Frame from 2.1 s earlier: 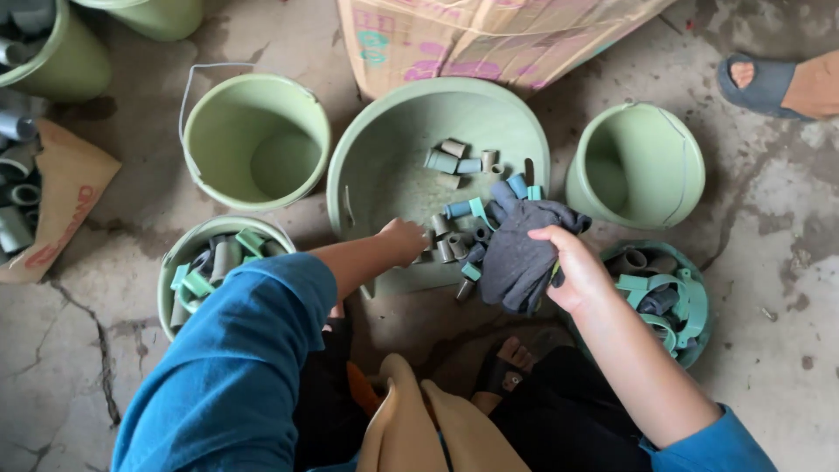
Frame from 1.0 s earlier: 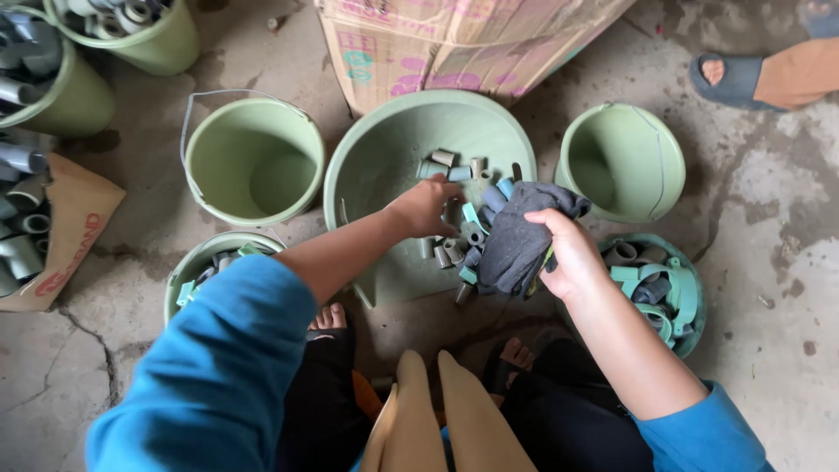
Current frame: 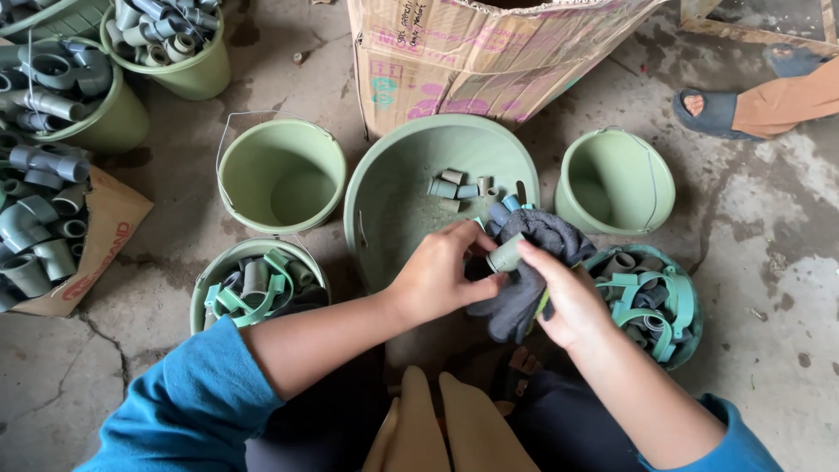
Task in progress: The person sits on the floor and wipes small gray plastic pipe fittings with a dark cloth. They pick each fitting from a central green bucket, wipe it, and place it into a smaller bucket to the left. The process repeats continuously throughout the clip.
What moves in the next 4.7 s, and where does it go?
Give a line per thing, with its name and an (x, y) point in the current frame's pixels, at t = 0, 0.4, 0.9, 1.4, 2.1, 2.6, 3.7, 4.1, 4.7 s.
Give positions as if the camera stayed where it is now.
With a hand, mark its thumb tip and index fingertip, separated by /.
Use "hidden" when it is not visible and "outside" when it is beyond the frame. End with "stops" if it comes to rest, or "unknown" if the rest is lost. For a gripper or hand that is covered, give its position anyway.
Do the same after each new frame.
dark gray cloth with lime-green patch: (532, 269) (540, 267) (535, 252) (539, 244) (578, 246) (530, 245) (532, 264) (557, 260) (546, 263)
small gray pipe fitting: (506, 254) (507, 276) (500, 255) (504, 244) (515, 262) (487, 242) (504, 256) (493, 232) (493, 248)
left hand: (505, 281)/(490, 250) (510, 278)/(518, 271) (505, 231)/(490, 264) (505, 257)/(494, 237) (505, 239)/(497, 263) (499, 264)/(479, 225) (500, 275)/(485, 251) (487, 246)/(498, 205) (488, 255)/(489, 260)
right hand: (512, 243)/(519, 247) (527, 240)/(513, 225) (504, 237)/(518, 225) (523, 212)/(523, 220) (555, 221)/(558, 220) (557, 200)/(521, 200) (539, 226)/(521, 227) (571, 214)/(574, 213) (518, 247)/(535, 243)

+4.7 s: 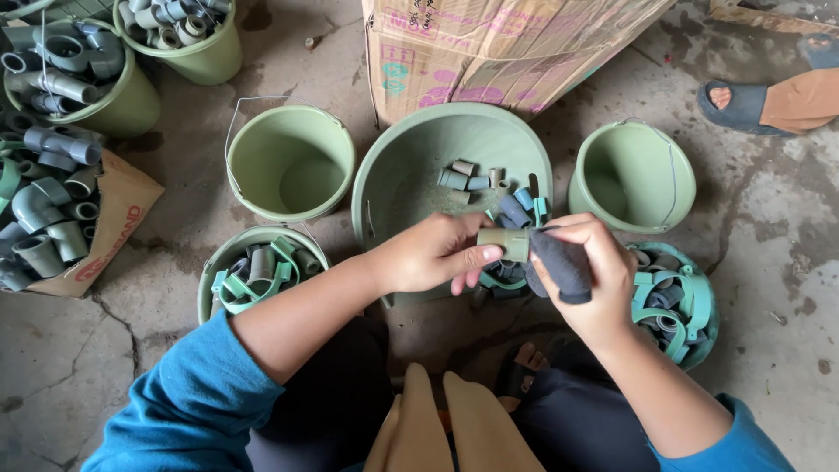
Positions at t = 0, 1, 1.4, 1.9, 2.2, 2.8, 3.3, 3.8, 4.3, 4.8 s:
dark gray cloth with lime-green patch: (558, 262) (576, 278) (556, 278) (536, 294) (536, 272) (554, 244) (549, 255) (493, 233) (339, 196) (303, 165)
small gray pipe fitting: (503, 244) (496, 232) (490, 238) (482, 263) (498, 254) (503, 246) (507, 254) (458, 235) (294, 191) (278, 177)
left hand: (498, 251)/(498, 257) (496, 246)/(509, 208) (486, 257)/(497, 218) (486, 209)/(488, 277) (496, 240)/(494, 238) (510, 258)/(499, 240) (515, 257)/(506, 232) (455, 188)/(470, 230) (301, 194)/(291, 188) (285, 187)/(273, 184)
right hand: (530, 244)/(548, 240) (572, 254)/(555, 241) (533, 268)/(535, 244) (503, 279)/(510, 271) (516, 256)/(523, 249) (576, 204)/(544, 191) (552, 220)/(551, 219) (479, 176)/(490, 182) (311, 153)/(337, 161) (277, 138)/(307, 138)

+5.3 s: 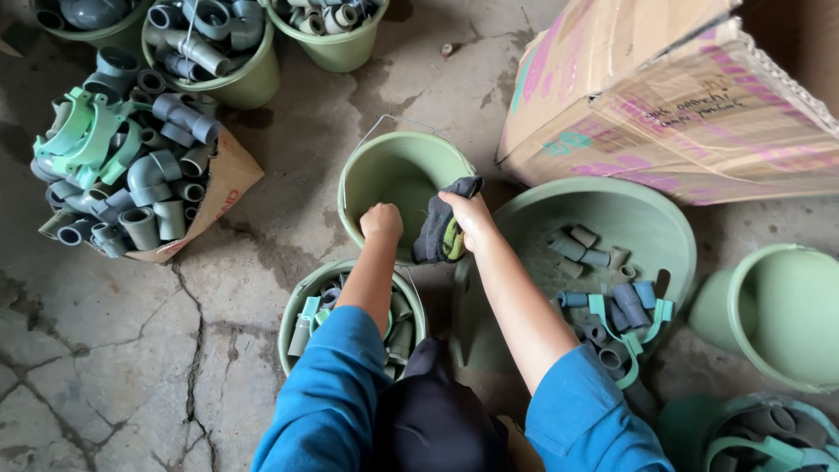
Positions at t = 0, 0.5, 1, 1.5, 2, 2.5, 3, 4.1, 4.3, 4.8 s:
dark gray cloth with lime-green patch: (443, 223) (607, 290) (697, 372) (700, 382) (721, 353) (732, 450) outside outside outside outside
small gray pipe fitting: (395, 218) (400, 230) (406, 243) stops
small gray pipe fitting: hidden hidden hidden hidden (613, 260) (729, 435) hidden outside (753, 432) (781, 467)
left hand: (390, 219)/(389, 225) (508, 253)/(497, 231) (573, 307)/(566, 303) (541, 323)/(540, 316) (610, 286)/(613, 247) outside/(776, 435) (760, 433)/(727, 419) outside (784, 402)/(729, 401) outside/(789, 459)
right hand: (429, 191)/(456, 188) (593, 285)/(600, 256) (677, 360)/(702, 336) (689, 381)/(704, 347) (726, 337)/(723, 321) (768, 407)/(749, 381) outside outside outside/(813, 455) outside/(822, 414)

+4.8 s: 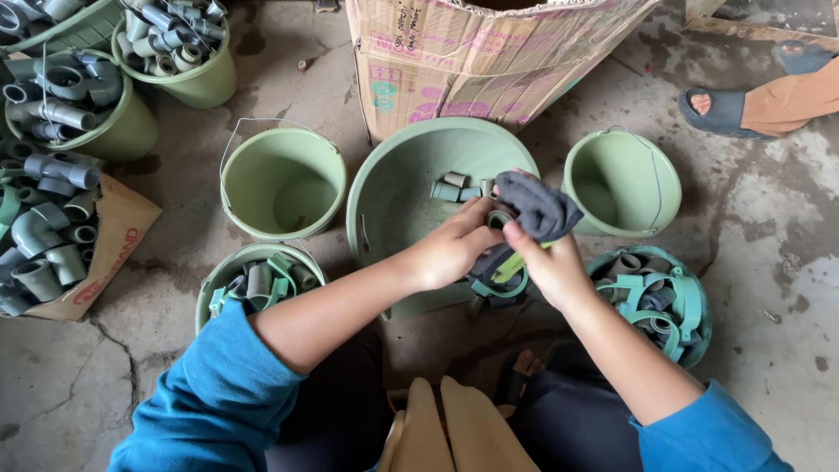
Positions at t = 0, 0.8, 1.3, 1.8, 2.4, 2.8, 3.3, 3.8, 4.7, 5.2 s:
dark gray cloth with lime-green patch: (530, 223) (533, 243) (560, 246) (561, 267) (550, 286) (545, 263) (521, 279) (454, 234) (311, 183) (328, 179)
small gray pipe fitting: (498, 222) (511, 227) (497, 220) (523, 235) (472, 206) (497, 239) (472, 269) (390, 203) hidden hidden
left hand: (501, 224)/(511, 220) (523, 244)/(516, 216) (478, 182)/(498, 203) (523, 251)/(512, 224) (520, 211)/(488, 202) (490, 257)/(487, 220) (489, 296)/(475, 262) (390, 200)/(386, 194) (306, 209)/(293, 207) (301, 211)/(301, 217)
right hand: (507, 217)/(510, 177) (520, 216)/(530, 207) (537, 244)/(546, 203) (535, 248)/(555, 220) (508, 282)/(512, 266) (520, 249)/(532, 235) (481, 263)/(488, 264) (432, 209)/(444, 194) (290, 169)/(322, 153) (303, 170)/(335, 154)

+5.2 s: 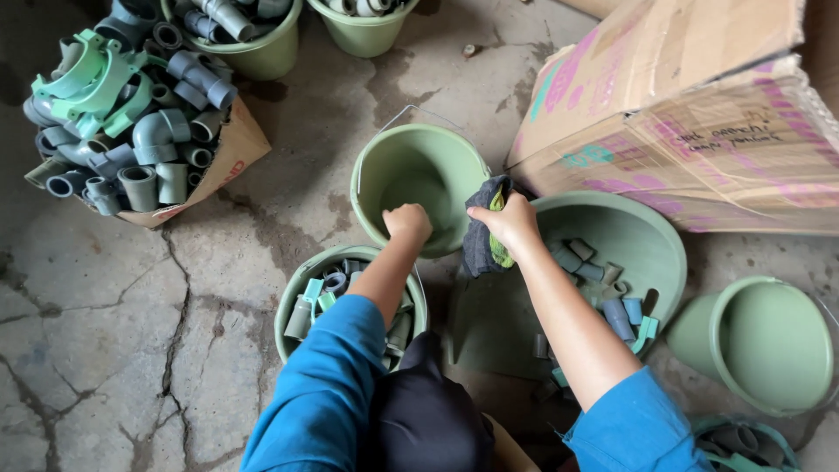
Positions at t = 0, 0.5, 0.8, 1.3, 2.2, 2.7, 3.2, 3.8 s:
dark gray cloth with lime-green patch: (486, 227) (627, 316) (681, 367) (689, 376) (731, 418) outside outside outside
small gray pipe fitting: hidden hidden hidden hidden (771, 405) outside outside outside
left hand: (419, 224)/(414, 228) (528, 257)/(505, 240) (592, 334)/(579, 320) (548, 347)/(553, 342) (782, 443)/(778, 360) outside outside outside
right hand: (470, 210)/(502, 199) (607, 302)/(622, 281) (666, 374)/(676, 348) (686, 387)/(685, 362) (772, 414)/(757, 390) outside/(704, 431) outside/(645, 438) outside/(412, 468)

